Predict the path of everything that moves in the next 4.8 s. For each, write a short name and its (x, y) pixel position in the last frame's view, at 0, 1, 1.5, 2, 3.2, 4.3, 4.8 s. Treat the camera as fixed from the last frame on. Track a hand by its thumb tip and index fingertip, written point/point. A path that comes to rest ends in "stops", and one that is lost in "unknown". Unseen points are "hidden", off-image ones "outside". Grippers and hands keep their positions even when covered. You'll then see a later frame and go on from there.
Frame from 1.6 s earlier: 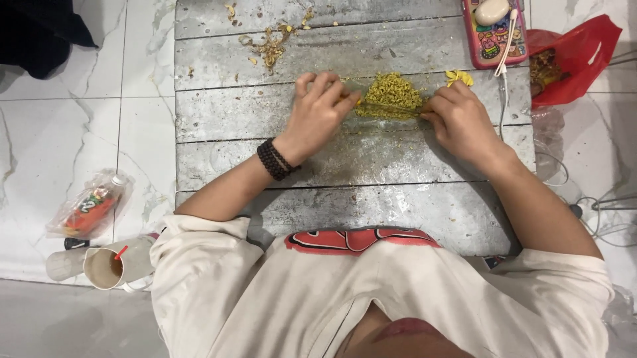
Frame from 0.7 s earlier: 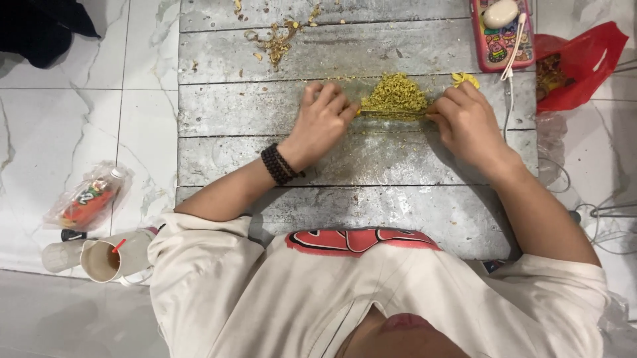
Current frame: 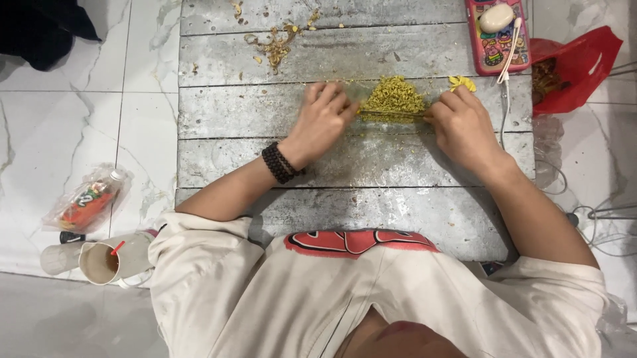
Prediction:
left hand: (351, 106)/(359, 103) (353, 119)/(360, 118) (353, 104)/(356, 104) (354, 104)/(355, 104) (353, 106)/(356, 107) (353, 102)/(359, 101) (350, 107)/(352, 110)

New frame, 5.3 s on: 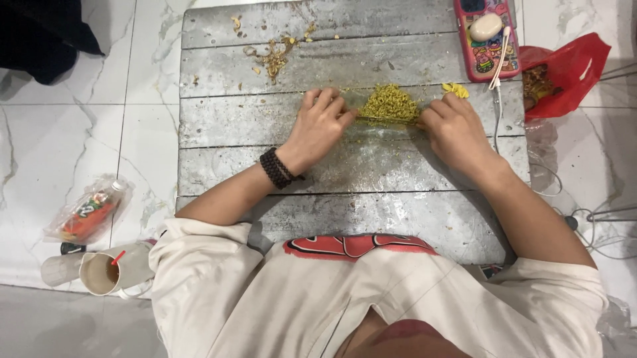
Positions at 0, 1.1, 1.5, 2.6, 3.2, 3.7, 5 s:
left hand: (351, 111)/(354, 111) (345, 100)/(362, 91) (347, 99)/(355, 100) (353, 105)/(354, 98) (352, 103)/(353, 103) (354, 101)/(353, 103) (352, 109)/(353, 109)

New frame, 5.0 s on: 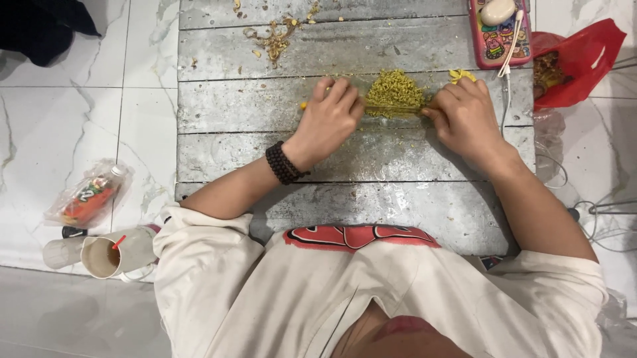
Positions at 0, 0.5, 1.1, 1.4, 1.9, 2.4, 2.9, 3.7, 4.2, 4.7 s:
left hand: (354, 101)/(355, 101) (350, 114)/(348, 112) (351, 111)/(351, 110) (353, 107)/(353, 107) (356, 97)/(354, 98) (357, 98)/(354, 103) (358, 97)/(357, 106) (357, 92)/(355, 101) (355, 86)/(354, 95) (353, 87)/(354, 96)

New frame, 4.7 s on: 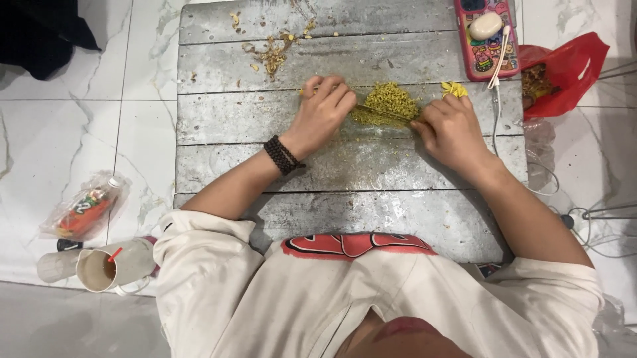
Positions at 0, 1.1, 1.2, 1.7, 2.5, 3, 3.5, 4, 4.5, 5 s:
left hand: (349, 94)/(350, 103) (351, 94)/(353, 88) (351, 94)/(354, 87) (350, 88)/(356, 87) (347, 92)/(355, 88) (348, 94)/(351, 87) (345, 98)/(349, 92) (348, 98)/(352, 88) stops

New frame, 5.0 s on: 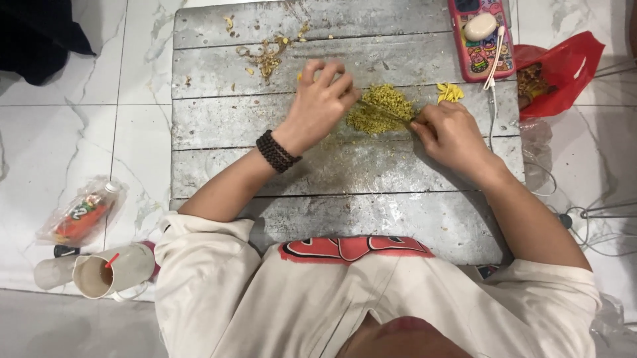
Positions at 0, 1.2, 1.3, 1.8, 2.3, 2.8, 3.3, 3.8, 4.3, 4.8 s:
left hand: (351, 95)/(354, 91) (347, 106)/(351, 98) (350, 101)/(352, 97) (348, 98)/(352, 100) (346, 102)/(352, 103) (348, 103)/(353, 104) (348, 102)/(353, 103) (351, 102)/(357, 96) (342, 97)/(350, 90) (343, 96)/(350, 91)

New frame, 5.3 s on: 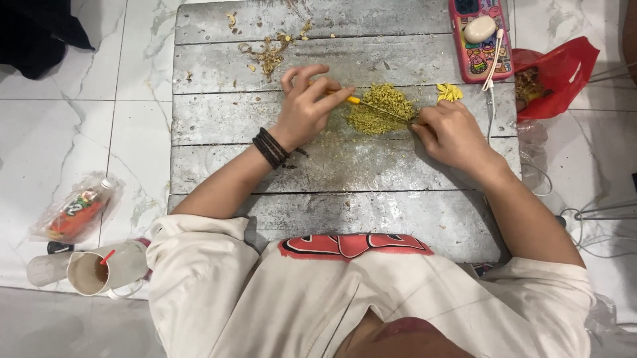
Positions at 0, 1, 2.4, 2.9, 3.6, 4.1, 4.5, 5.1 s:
left hand: (344, 97)/(351, 93) (345, 101)/(352, 93) (346, 100)/(354, 94) (351, 97)/(353, 90) (349, 98)/(354, 89) (349, 100)/(355, 90) (346, 109)/(353, 97) (347, 110)/(355, 105)
right hand: (419, 128)/(424, 128) (421, 126)/(428, 129) (420, 128)/(425, 130) (423, 127)/(424, 124) (423, 124)/(423, 121) (423, 124)/(424, 123) (425, 127)/(427, 125) (432, 125)/(435, 123)

